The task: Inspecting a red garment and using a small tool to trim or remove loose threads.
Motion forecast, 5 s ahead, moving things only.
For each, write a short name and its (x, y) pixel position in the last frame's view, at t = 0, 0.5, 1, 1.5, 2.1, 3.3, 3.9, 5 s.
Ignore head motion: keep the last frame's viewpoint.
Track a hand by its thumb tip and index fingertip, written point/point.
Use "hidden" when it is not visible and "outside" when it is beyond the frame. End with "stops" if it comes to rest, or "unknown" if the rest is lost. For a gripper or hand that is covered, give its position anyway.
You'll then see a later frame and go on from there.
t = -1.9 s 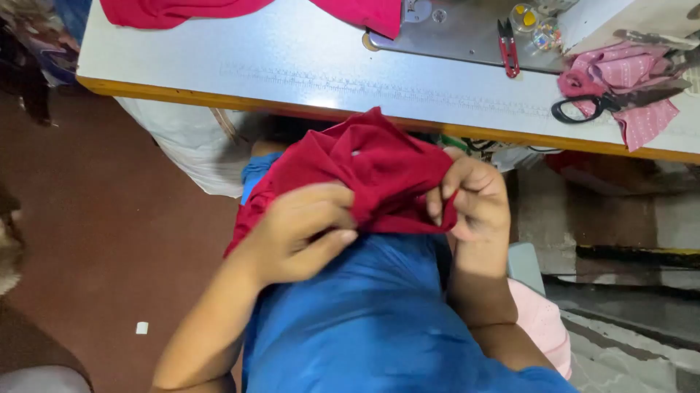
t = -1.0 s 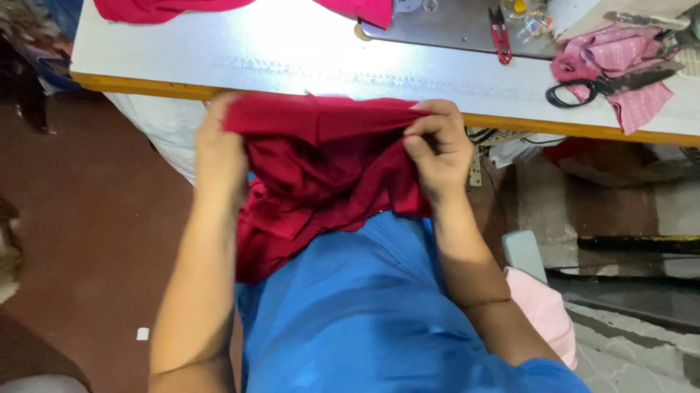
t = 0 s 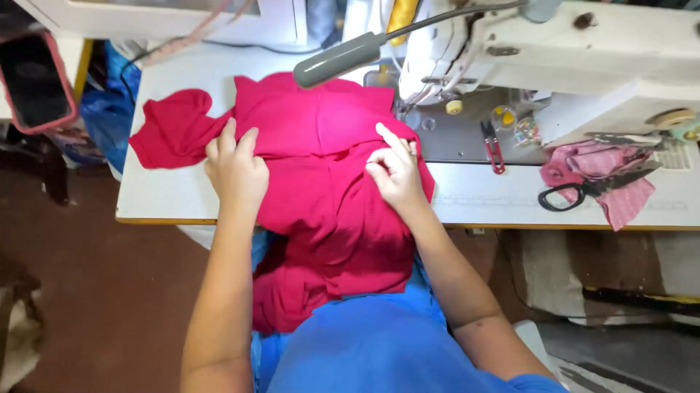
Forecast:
red garment: (326, 196) (327, 188) (325, 216) (321, 191) (322, 191) (324, 189) (331, 186) (331, 186)
left hand: (249, 157)/(251, 131) (311, 152)/(313, 146) (322, 141)/(325, 142) (324, 148)/(331, 148) (324, 153)/(325, 151) (326, 157)/(326, 160) (318, 175)/(322, 171) (302, 158)/(293, 139)
right hand: (366, 163)/(371, 161) (386, 151)/(388, 148) (295, 187)/(296, 187) (326, 144)/(325, 142) (330, 157)/(334, 147) (333, 147)/(329, 135) (336, 144)/(338, 142) (336, 150)/(335, 150)

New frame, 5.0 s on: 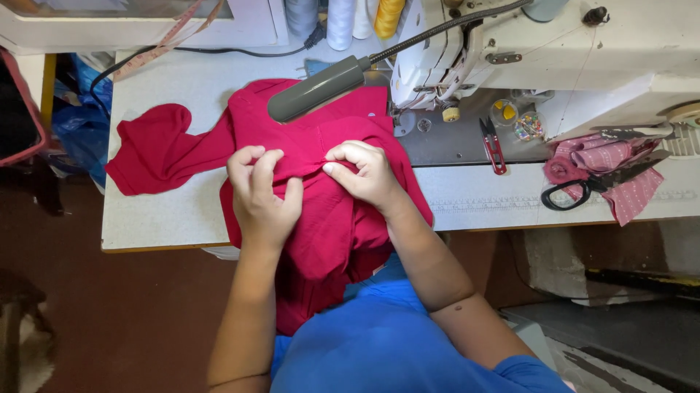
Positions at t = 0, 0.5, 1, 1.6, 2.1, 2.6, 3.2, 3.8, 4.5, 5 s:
red garment: (323, 202) (322, 202) (324, 202) (319, 201) (315, 203) (322, 205) (328, 252) (353, 324) (367, 295) (359, 291)
round clear container of colorful pins: (528, 127) (528, 127) (528, 127) (528, 127) (528, 127) (528, 127) (528, 127) (528, 127) (529, 135) (395, 189)
left hand: (290, 173)/(279, 156) (291, 161)/(292, 165) (311, 156)/(316, 145) (316, 160)/(318, 153) (314, 158)/(314, 155) (315, 163)/(316, 162) (310, 301)/(318, 295) (352, 359)/(354, 351) (364, 284)/(365, 282) (362, 266)/(364, 263)
right hand: (326, 163)/(324, 163) (324, 162)/(322, 158) (325, 160)/(324, 155) (323, 159)/(325, 158) (326, 214)/(333, 192) (345, 169)/(345, 145) (360, 280)/(361, 278) (415, 379)/(416, 371) (536, 143)/(534, 144) (410, 195)/(401, 197)

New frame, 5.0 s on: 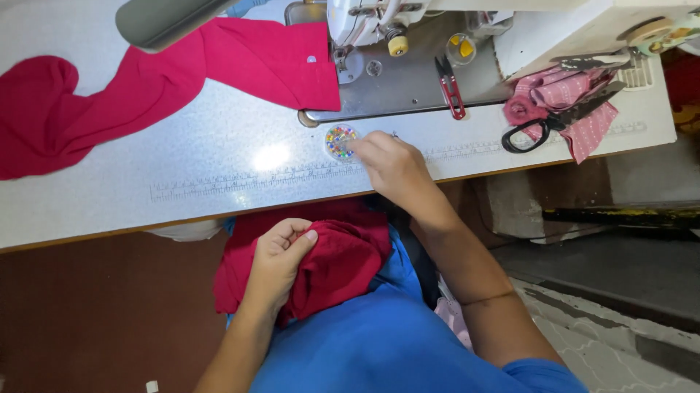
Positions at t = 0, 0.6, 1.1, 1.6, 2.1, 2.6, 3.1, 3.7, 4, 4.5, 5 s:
red garment: (315, 260) (310, 263) (307, 261) (309, 260) (305, 261) (303, 264) (295, 266) stops
sewing pin: hidden hidden hidden hidden (348, 128) (317, 219) (313, 238) (311, 241) (309, 242) (307, 245) (308, 234)
left hand: (316, 233)/(318, 229) (310, 234)/(314, 230) (311, 237)/(314, 233) (306, 236)/(311, 234) (302, 234)/(308, 235) (298, 233)/(303, 229) (284, 238)/(290, 235) (284, 244)/(291, 238) (290, 246)/(299, 241) (290, 243)/(297, 235) (293, 240)/(298, 232)
right hand: (362, 149)/(352, 152) (350, 139)/(350, 139) (336, 145)/(341, 141) (352, 120)/(352, 125) (358, 110)/(355, 115) (320, 216)/(316, 213) (317, 237)/(317, 240) (314, 243)/(314, 246) (316, 253)/(320, 253) (309, 245)/(320, 248) (313, 230)/(326, 238)

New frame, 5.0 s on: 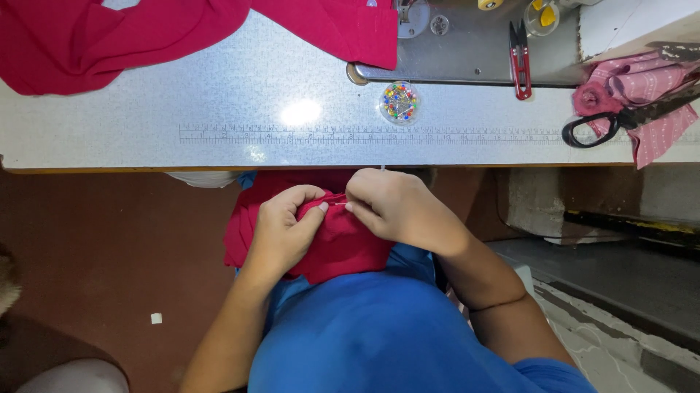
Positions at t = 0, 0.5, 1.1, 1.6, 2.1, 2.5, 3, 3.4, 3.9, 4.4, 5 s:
left hand: (324, 206)/(330, 199) (323, 206)/(330, 200) (327, 212)/(334, 204) (329, 213)/(335, 206) (331, 213)/(337, 207) (337, 216)/(340, 206) (333, 214)/(333, 203) (329, 213)/(330, 204) (326, 217)/(317, 210) (328, 214)/(326, 203) (327, 205)/(323, 199)

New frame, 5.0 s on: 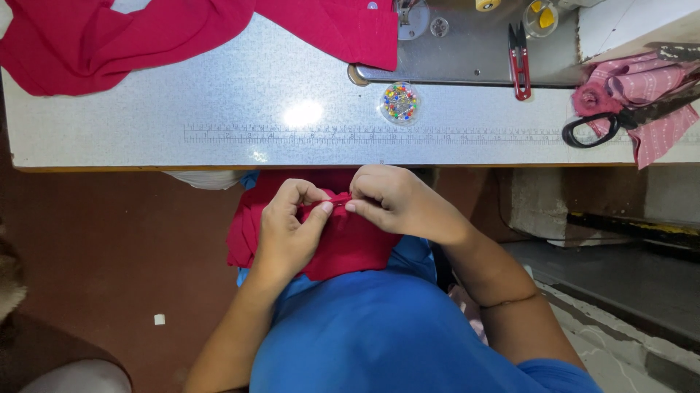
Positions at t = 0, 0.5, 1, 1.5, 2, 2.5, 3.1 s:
red garment: (328, 235) (330, 235) (329, 241) (322, 245) (307, 266) (296, 287) (284, 376)
left hand: (328, 204)/(324, 198) (330, 207)/(324, 201) (343, 213)/(332, 199) (332, 217)/(325, 195) (304, 260)/(273, 215) (255, 286)/(245, 273) (237, 338)/(232, 322)
right hand: (347, 202)/(360, 209) (343, 206)/(360, 210) (348, 231)/(361, 228) (343, 224)/(345, 222) (326, 242)/(325, 234) (334, 272)/(334, 259) (386, 309)/(390, 284)

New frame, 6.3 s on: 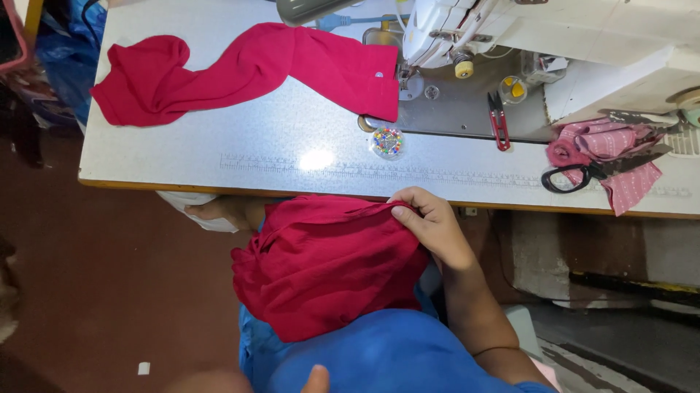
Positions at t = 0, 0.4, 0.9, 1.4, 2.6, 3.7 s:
red garment: (328, 262) (349, 265) (348, 260) stops
red thread snips: (499, 121) (499, 121) (499, 121) (499, 121) (499, 121) (389, 209)
right hand: (393, 206)/(386, 203) (397, 218)/(392, 212) (403, 204)/(400, 198) (405, 203)/(401, 196) (466, 164)/(464, 156) (389, 211)/(388, 190)

